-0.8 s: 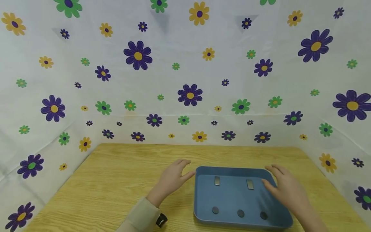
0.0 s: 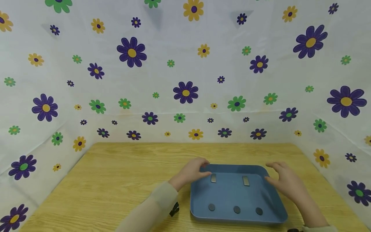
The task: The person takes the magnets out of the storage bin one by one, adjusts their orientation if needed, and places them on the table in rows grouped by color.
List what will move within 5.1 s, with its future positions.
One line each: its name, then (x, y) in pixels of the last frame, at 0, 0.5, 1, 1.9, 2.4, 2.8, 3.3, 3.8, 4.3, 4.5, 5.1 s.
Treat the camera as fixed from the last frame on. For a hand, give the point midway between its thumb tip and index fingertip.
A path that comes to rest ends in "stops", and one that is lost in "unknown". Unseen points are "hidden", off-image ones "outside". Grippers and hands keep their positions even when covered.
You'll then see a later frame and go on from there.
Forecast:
silver rectangular magnet: (214, 178) (214, 178) (214, 178) (213, 178) (214, 179) (214, 178) (215, 177) (216, 169) (201, 166) (192, 166) (179, 171)
left hand: (211, 167) (215, 172) (217, 174) (215, 178) (215, 178) (217, 177) (218, 176) (217, 168) (203, 165) (195, 165) (183, 169)
right hand: (264, 170) (264, 180) (264, 184) (268, 186) stops

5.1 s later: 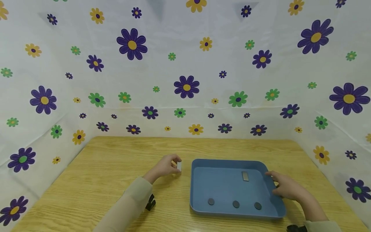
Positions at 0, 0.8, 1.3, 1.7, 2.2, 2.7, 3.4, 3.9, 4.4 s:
left hand: (183, 164) (180, 167) (179, 168) (179, 169) (180, 169) (180, 169) (179, 168) (181, 163) (188, 159)

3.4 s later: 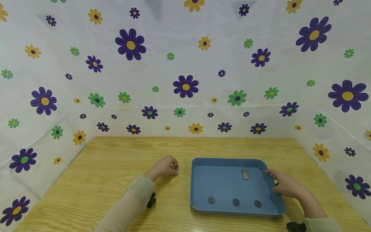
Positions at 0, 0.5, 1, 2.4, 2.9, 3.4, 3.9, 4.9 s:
left hand: (179, 167) (181, 162) (188, 158) (223, 150) (233, 153) (245, 153) (251, 153) (248, 164)

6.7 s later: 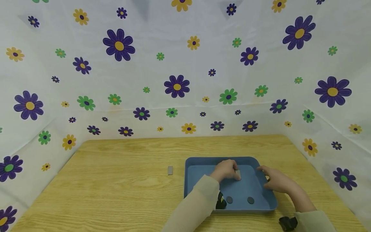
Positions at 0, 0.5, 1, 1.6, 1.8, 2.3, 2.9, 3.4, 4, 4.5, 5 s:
silver rectangular magnet: (238, 174) (238, 174) (238, 174) (239, 174) (239, 174) (238, 173) (240, 166) (240, 157) (216, 152) (182, 152) (151, 156)
left hand: (238, 173) (238, 173) (239, 173) (239, 173) (239, 172) (238, 172) (240, 165) (240, 156) (218, 152) (185, 151) (155, 155)

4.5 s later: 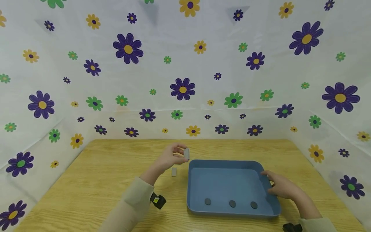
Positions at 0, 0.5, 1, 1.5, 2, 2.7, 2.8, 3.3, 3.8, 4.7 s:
silver rectangular magnet: (187, 153) (156, 157) (148, 162) (149, 168) (149, 170) stops
left hand: (189, 153) (160, 156) (151, 160) (152, 168) (152, 169) (152, 170) (152, 170) (152, 170) (152, 166) (185, 164)

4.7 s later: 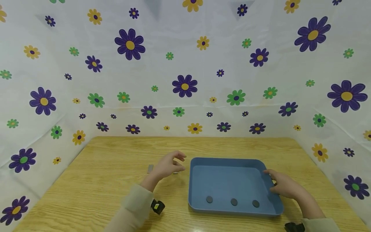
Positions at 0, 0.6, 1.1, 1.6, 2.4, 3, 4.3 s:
black round magnet: (209, 200) (209, 200) (209, 200) (209, 200) (209, 200) (210, 201) (209, 183)
left hand: (187, 161) (206, 177) (211, 191) (210, 195) (209, 198) (210, 200) (211, 183)

